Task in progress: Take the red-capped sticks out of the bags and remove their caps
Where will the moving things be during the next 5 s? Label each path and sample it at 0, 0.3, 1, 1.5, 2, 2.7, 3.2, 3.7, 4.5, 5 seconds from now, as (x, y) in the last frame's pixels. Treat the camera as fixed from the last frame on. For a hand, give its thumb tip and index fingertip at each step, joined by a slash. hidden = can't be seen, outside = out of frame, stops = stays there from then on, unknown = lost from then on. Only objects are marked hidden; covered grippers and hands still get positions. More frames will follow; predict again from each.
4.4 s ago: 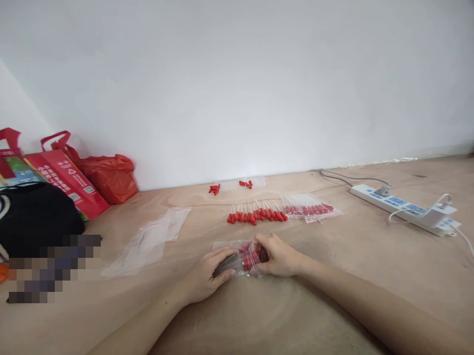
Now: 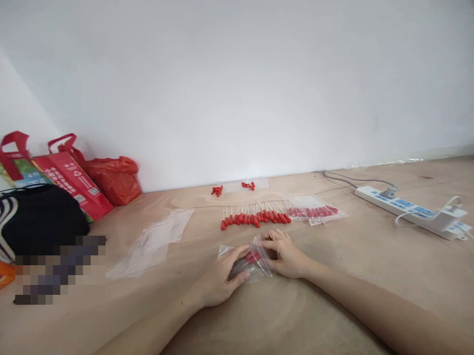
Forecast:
clear zip bag: (245, 261) (247, 262) (247, 262) (242, 260) (241, 261) (205, 241) (153, 241) stops
clear zip bag: (316, 210) (316, 210) (316, 210) (316, 210) (316, 210) (316, 209) (316, 208) (317, 204) (244, 263) (243, 264)
bunch of red-capped sticks: (248, 259) (252, 265) (272, 255) (287, 212) (252, 211) (256, 215) hidden hidden hidden hidden
bunch of red-capped sticks: hidden hidden hidden hidden hidden hidden hidden (321, 205) (248, 264) (248, 264)
left hand: (248, 274)/(251, 247) (251, 280)/(252, 250) (246, 279)/(252, 252) (246, 276)/(255, 256) (247, 265)/(251, 251) (202, 234)/(197, 238) (152, 232)/(139, 226) unknown
right hand: (259, 264)/(252, 251) (260, 276)/(258, 260) (280, 258)/(281, 252) (299, 206)/(298, 204) (252, 208)/(247, 208) (291, 212)/(289, 209) (323, 219)/(314, 214) (336, 193)/(335, 198) (267, 251)/(267, 239) (267, 256)/(264, 237)

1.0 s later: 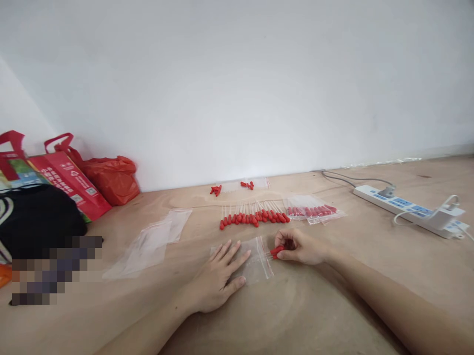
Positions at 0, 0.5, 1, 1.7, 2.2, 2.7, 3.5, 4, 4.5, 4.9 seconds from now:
clear zip bag: (244, 262) (240, 260) (238, 261) (203, 242) (150, 242) stops
clear zip bag: (314, 209) (314, 209) (314, 209) (314, 208) (314, 207) (315, 204) (241, 263) stops
bunch of red-capped sticks: (270, 254) (285, 211) (250, 210) (254, 215) hidden hidden hidden hidden hidden hidden
bunch of red-capped sticks: hidden hidden hidden hidden hidden (319, 204) (246, 264) stops
left hand: (244, 279)/(250, 252) (244, 276)/(253, 256) (245, 265)/(249, 251) (200, 234)/(195, 238) (150, 232)/(137, 226) unknown
right hand: (278, 257)/(279, 251) (297, 206)/(296, 204) (250, 207)/(245, 207) (290, 211)/(287, 209) (322, 218)/(312, 213) (334, 192)/(333, 198) (265, 251)/(265, 239) (265, 256)/(262, 237) (268, 253)/(263, 236) (268, 253)/(264, 238)

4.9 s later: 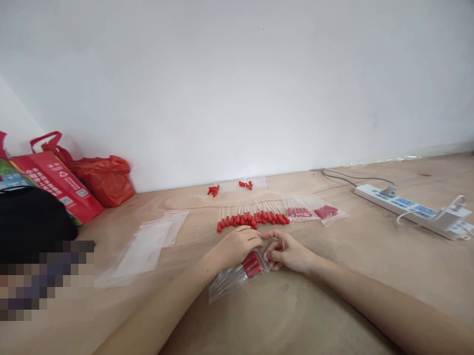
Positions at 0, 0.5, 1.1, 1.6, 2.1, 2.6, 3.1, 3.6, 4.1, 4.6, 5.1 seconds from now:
clear zip bag: (238, 271) (238, 271) (237, 274) (238, 275) (237, 277) (243, 274) (246, 268) (245, 267) (247, 267) stops
bunch of red-capped sticks: (244, 269) (243, 268) (244, 271) (245, 273) (244, 274) (246, 270) (247, 267) (247, 266) (250, 266) (253, 262) (264, 258)
left hand: (257, 246)/(259, 251) (253, 243)/(257, 249) (260, 251)/(257, 256) (259, 253)/(255, 259) (256, 252)/(252, 261) (247, 249)/(255, 240) (239, 290)/(244, 256) (240, 288)/(246, 254) (239, 287)/(244, 254) stops
right hand: (268, 258)/(263, 241) (266, 256)/(257, 256) (265, 254)/(268, 260) (264, 257)/(268, 263) (266, 259)/(269, 265) (274, 261)/(273, 265) (265, 255)/(259, 255) (262, 259)/(252, 249) (266, 284)/(263, 260) (267, 283)/(265, 263) (276, 269)/(271, 249)

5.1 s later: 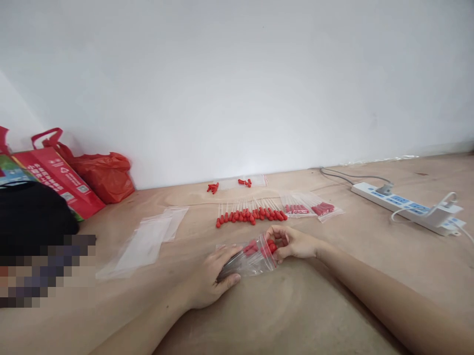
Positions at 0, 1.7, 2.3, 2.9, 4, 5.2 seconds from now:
bunch of red-capped sticks: (261, 251) (211, 216) stops
pair of red-capped sticks: hidden (246, 258) (246, 258) (246, 258) (254, 262) (254, 211)
left hand: (237, 277)/(243, 249) (218, 209)/(218, 212) (221, 217)/(213, 216) (226, 241)/(225, 244) unknown
right hand: (273, 262)/(268, 244) (272, 240)/(267, 238) (273, 240)/(268, 238) (267, 249)/(267, 253) (263, 276)/(267, 264) (259, 209)/(249, 206)

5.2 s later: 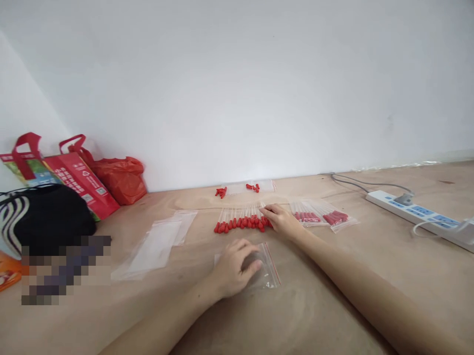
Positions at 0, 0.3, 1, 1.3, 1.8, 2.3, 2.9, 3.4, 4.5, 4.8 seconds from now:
clear zip bag: (249, 268) (247, 272) (246, 285) (166, 214) (155, 242) (161, 238) stops
clear zip bag: (333, 215) (333, 215) (333, 215) (333, 215) (330, 215) (309, 234) (269, 271) (250, 263) (249, 270) (247, 271)
bunch of red-capped sticks: hidden hidden hidden hidden hidden hidden (275, 270) (253, 261) (258, 268) (257, 270)
left hand: (259, 263)/(261, 253) (255, 268)/(253, 248) (270, 279)/(270, 256) (180, 207)/(181, 203) (162, 243)/(167, 236) (242, 271)/(252, 268) (234, 261)/(237, 240) (254, 288)/(259, 265) (264, 253)/(272, 256) (265, 254)/(272, 258)
right hand: (269, 215)/(258, 212) (264, 223)/(259, 217) (300, 237)/(293, 237) (301, 234)/(296, 234) (337, 210)/(339, 209) unknown

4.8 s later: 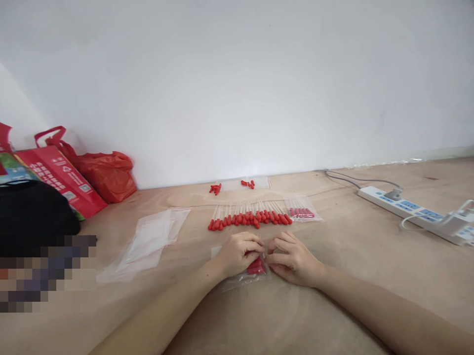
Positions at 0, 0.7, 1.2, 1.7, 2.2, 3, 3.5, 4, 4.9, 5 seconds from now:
bunch of red-capped sticks: (251, 267) (252, 269) (252, 272) (249, 270) (249, 266) (249, 266) (250, 266) (265, 256) (288, 210) (287, 210)
left hand: (260, 251)/(266, 255) (263, 256)/(263, 260) (263, 258)/(257, 265) (254, 253)/(260, 254) (243, 284)/(248, 255) (242, 282)/(246, 256) (242, 279)/(249, 259) (241, 279)/(247, 258) stops
right hand: (271, 261)/(268, 266) (272, 258)/(273, 266) (266, 262)/(272, 271) (274, 271)/(272, 272) (265, 263)/(258, 253) (262, 285)/(258, 261) (256, 280)/(254, 266) (270, 265)/(265, 254) (287, 210)/(290, 210) (285, 212)/(288, 209)

